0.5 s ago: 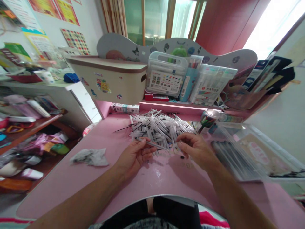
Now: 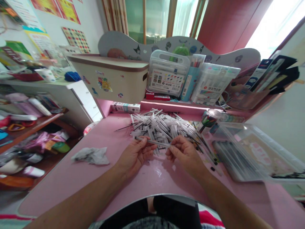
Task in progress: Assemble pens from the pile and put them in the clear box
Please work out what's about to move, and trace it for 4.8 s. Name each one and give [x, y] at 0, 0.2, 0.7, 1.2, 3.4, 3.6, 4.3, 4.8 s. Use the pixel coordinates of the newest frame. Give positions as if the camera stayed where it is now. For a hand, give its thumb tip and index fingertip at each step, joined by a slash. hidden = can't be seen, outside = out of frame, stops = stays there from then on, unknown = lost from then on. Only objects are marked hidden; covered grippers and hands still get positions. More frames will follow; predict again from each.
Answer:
left hand: [147, 141]/[148, 139] [148, 142]/[147, 141] [152, 143]/[149, 143] [157, 152]/[155, 140] [156, 150]/[155, 144] [154, 148]/[152, 144] [156, 151]/[155, 149] [157, 146]/[156, 150]
right hand: [168, 146]/[172, 147] [168, 147]/[170, 149] [165, 149]/[169, 150] [171, 148]/[170, 152] [244, 130]/[232, 127] [227, 125]/[222, 123] [177, 145]/[178, 146] [171, 146]/[170, 148]

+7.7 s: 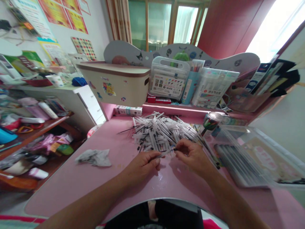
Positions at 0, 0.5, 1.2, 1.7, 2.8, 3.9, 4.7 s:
translucent pen barrel: [157, 156] [160, 158] [161, 159] [161, 157] [161, 157] [144, 149] [148, 147]
small black end plug: [175, 149] [173, 153] [172, 155] [172, 154] hidden hidden hidden
left hand: [161, 161]/[166, 163] [160, 163]/[166, 166] [162, 163]/[167, 163] [160, 162]/[166, 160] [159, 163]/[165, 157] [147, 141]/[148, 141] [153, 145]/[148, 146]
right hand: [177, 152]/[176, 152] [176, 155]/[174, 156] [177, 158]/[173, 158] [174, 158]/[172, 155] [172, 153]/[174, 160] [163, 154]/[157, 148] [168, 152]/[164, 150]

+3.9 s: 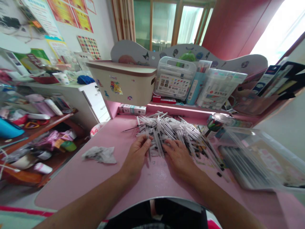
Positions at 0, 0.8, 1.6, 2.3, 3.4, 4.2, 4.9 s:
translucent pen barrel: [149, 148] [153, 146] [155, 146] [156, 147] [270, 130] hidden hidden
left hand: [152, 140]/[153, 140] [158, 144]/[153, 145] [159, 145]/[154, 144] [161, 147]/[157, 146] [163, 154]/[161, 151] [162, 153]/[161, 151] [162, 150]/[160, 150]
right hand: [167, 154]/[161, 147] [172, 152]/[168, 149] [171, 156]/[166, 157] [172, 155]/[170, 159] [258, 130]/[257, 128] unknown

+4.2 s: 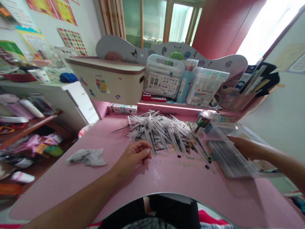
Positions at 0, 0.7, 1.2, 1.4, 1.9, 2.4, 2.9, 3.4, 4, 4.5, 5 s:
translucent pen barrel: hidden hidden hidden [160, 154] [145, 162] [150, 167] [150, 173] [148, 174] [147, 169] [149, 168] [147, 172]
black ink refill: hidden hidden hidden hidden hidden hidden [177, 140] [171, 146] [163, 141] [154, 141] hidden
left hand: [152, 151]/[151, 149] [152, 149]/[150, 148] [154, 150]/[152, 149] [158, 154]/[157, 148] [150, 144]/[151, 149] [156, 154]/[157, 156] [162, 164]/[164, 157] [162, 167]/[164, 162] [155, 158]/[159, 157] [152, 159]/[156, 156] [155, 161]/[159, 155]

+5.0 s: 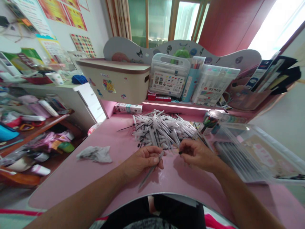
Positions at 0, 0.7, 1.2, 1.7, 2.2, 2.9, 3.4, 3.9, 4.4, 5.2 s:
translucent pen barrel: [151, 171] [151, 172] [152, 171] [153, 170] [152, 171] [156, 167] [152, 162] [152, 151] [147, 145] [152, 146]
small black end plug: [180, 153] [170, 157] [169, 157] [168, 157] [168, 157] hidden hidden hidden hidden hidden
left hand: [160, 160]/[163, 154] [166, 169]/[167, 161] [165, 170]/[165, 161] [165, 170]/[165, 163] [166, 168]/[166, 165] [165, 167]/[164, 168] [157, 148]/[156, 149] [153, 144]/[150, 141] [149, 137]/[146, 141] [152, 141]/[151, 143]
right hand: [181, 158]/[180, 155] [175, 159]/[170, 159] [172, 158]/[171, 162] [170, 156]/[170, 161] [173, 158]/[169, 160] [172, 158]/[171, 161] [184, 138]/[182, 137] [163, 153]/[160, 151] [168, 152]/[164, 150] [166, 154]/[163, 153]

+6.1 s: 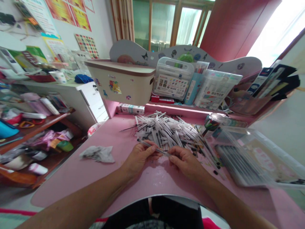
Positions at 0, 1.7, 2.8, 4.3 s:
left hand: [159, 147]/[155, 147] [163, 163]/[166, 158] [166, 170]/[169, 169] [175, 206]/[176, 205]
right hand: [170, 159]/[168, 160] [246, 142]/[247, 142] [222, 168]/[215, 166] [180, 156]/[178, 153]

